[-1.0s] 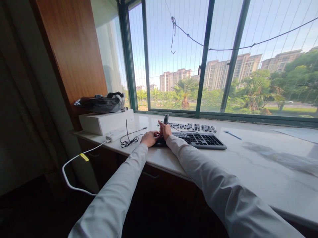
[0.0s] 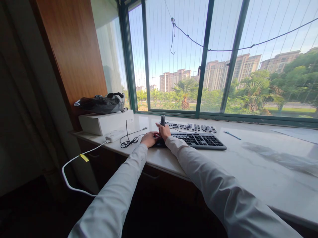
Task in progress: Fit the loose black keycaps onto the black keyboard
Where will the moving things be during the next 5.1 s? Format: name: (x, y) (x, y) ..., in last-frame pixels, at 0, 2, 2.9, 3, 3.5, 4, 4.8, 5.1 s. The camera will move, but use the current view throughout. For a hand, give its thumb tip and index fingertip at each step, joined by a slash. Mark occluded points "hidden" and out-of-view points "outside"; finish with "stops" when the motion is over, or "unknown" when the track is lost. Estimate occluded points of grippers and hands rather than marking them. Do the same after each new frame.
dark gray stick-shaped keycap tool: hidden (165, 121) (153, 131) stops
left hand: (160, 137)/(160, 136) (157, 134)/(157, 134) (149, 131)/(148, 130) (148, 131)/(148, 129) (149, 131)/(148, 129) (150, 131)/(149, 130) (151, 130)/(150, 129) (149, 132)/(152, 127)

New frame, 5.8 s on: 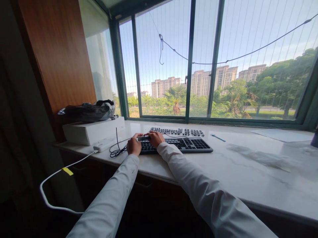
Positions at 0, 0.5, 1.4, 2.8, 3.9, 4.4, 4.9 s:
dark gray stick-shaped keycap tool: (144, 138) (144, 138) (144, 138) (144, 137) (144, 139) (146, 137) (164, 122)
left hand: (139, 140)/(143, 135) (140, 139)/(143, 135) (139, 140)/(143, 135) (138, 141)/(142, 134) (139, 139)/(143, 134) (141, 138)/(143, 134) (151, 138)/(149, 145)
right hand: (148, 138)/(144, 135) (147, 138)/(144, 134) (147, 138)/(144, 135) (148, 137)/(143, 134) (148, 138)/(144, 134) (150, 136)/(147, 133) (163, 125)/(166, 123)

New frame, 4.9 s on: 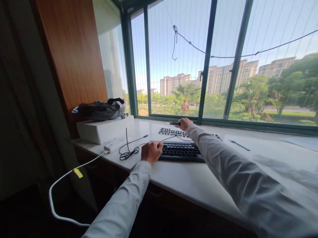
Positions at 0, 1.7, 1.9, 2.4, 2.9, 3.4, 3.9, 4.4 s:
dark gray stick-shaped keycap tool: (176, 123) (172, 125) (172, 123) (171, 119) (184, 127) (179, 128) stops
black keycap: hidden hidden hidden (167, 123) (175, 137) (169, 140) stops
left hand: (163, 142)/(160, 149) (162, 144)/(160, 152) (162, 143)/(160, 151) (163, 143)/(163, 147) (165, 143)/(164, 147) (167, 145)/(166, 146) (166, 146)/(168, 145) (165, 145)/(167, 144)
right hand: (174, 127)/(178, 125) (171, 128)/(174, 126) (172, 125)/(174, 125) (167, 119)/(167, 124) (178, 124)/(180, 132) (171, 126)/(174, 133) stops

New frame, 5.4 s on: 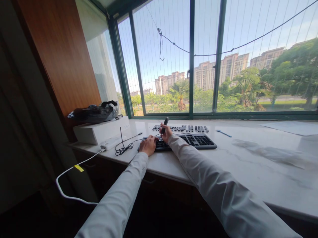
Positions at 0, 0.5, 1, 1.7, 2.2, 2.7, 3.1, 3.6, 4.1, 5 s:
dark gray stick-shaped keycap tool: (165, 124) (164, 124) (163, 124) (163, 125) (162, 125) (160, 126) (167, 123) (156, 133) stops
left hand: (156, 140)/(159, 138) (155, 141)/(158, 140) (153, 140)/(157, 140) (155, 140)/(157, 140) (159, 141)/(159, 139) (158, 141)/(159, 139) (157, 140)/(157, 140) (150, 135)/(150, 136) stops
right hand: (160, 122)/(162, 126) (161, 122)/(161, 126) (160, 123)/(160, 126) (159, 123)/(161, 128) (156, 125)/(159, 130) (155, 129)/(158, 133) (159, 123)/(164, 128) (154, 136)/(155, 134) stops

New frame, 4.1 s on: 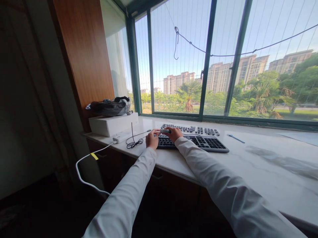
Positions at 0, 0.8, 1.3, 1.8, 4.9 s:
left hand: (159, 132)/(160, 131) (160, 133)/(160, 132) (160, 133)/(160, 132) (160, 133)/(160, 132) (169, 139)/(168, 145)

